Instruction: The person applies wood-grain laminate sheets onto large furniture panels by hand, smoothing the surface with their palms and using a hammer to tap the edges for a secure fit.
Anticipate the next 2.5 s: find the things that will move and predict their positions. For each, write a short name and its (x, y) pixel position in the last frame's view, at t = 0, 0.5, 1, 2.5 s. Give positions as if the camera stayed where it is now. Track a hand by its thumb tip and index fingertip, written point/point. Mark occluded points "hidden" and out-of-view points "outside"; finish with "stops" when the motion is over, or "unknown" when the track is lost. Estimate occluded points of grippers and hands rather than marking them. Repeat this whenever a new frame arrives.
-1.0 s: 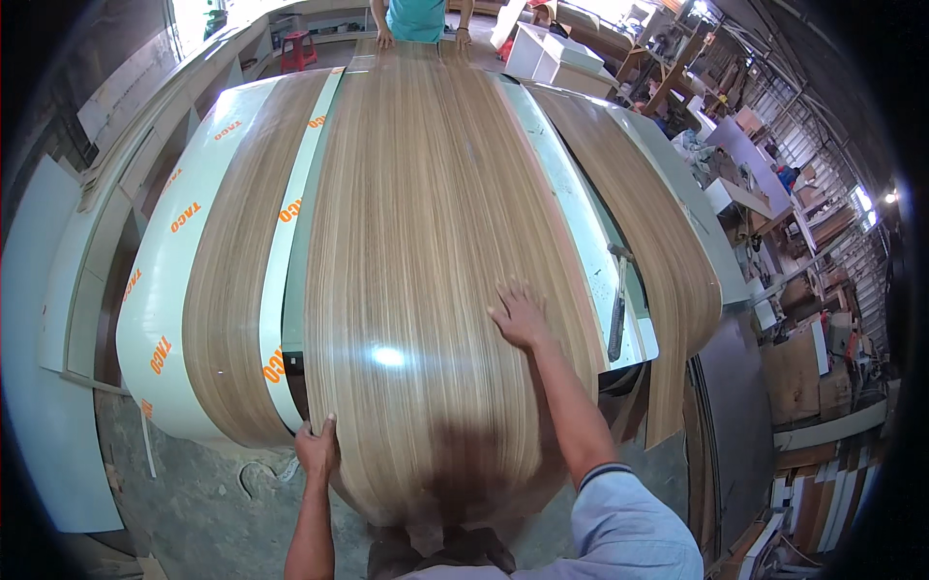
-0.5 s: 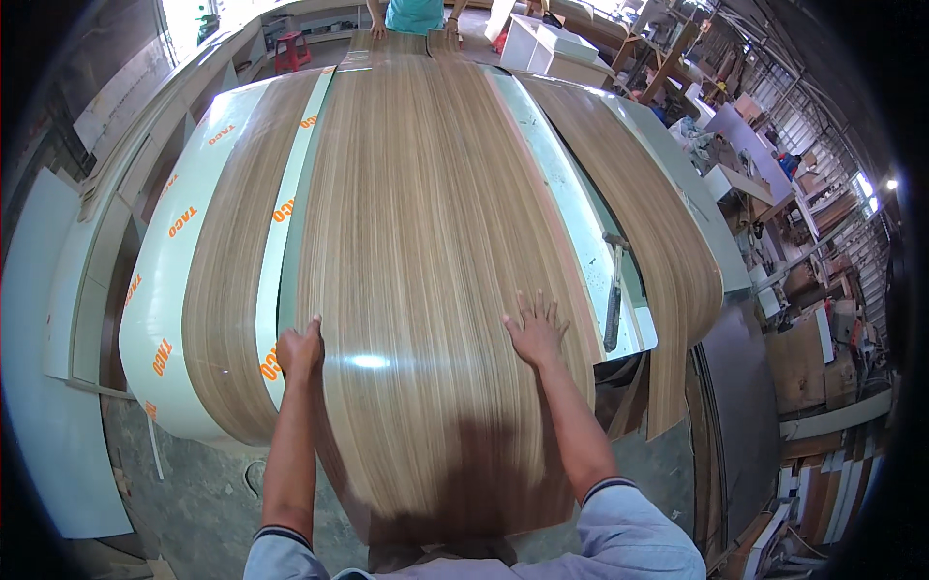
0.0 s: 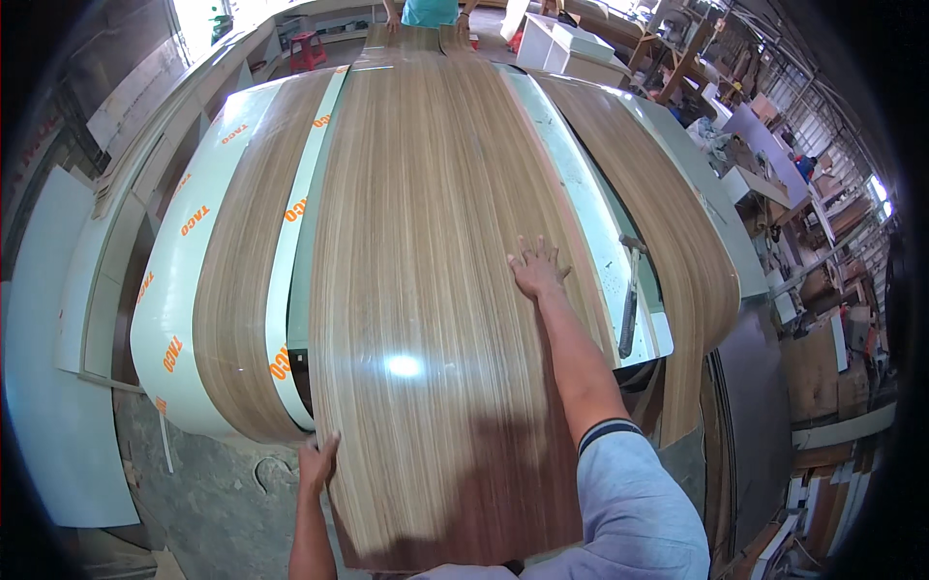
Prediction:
wide wood-grain laminate sheet: (440, 264) (434, 241) (464, 207) (437, 117)
left hand: (334, 432)/(329, 437) (332, 383)/(330, 383) (326, 299)/(324, 313) (401, 197)/(401, 205)
right hand: (510, 253)/(523, 233) (507, 377)/(518, 335) (504, 419)/(500, 375) (543, 229)/(538, 214)

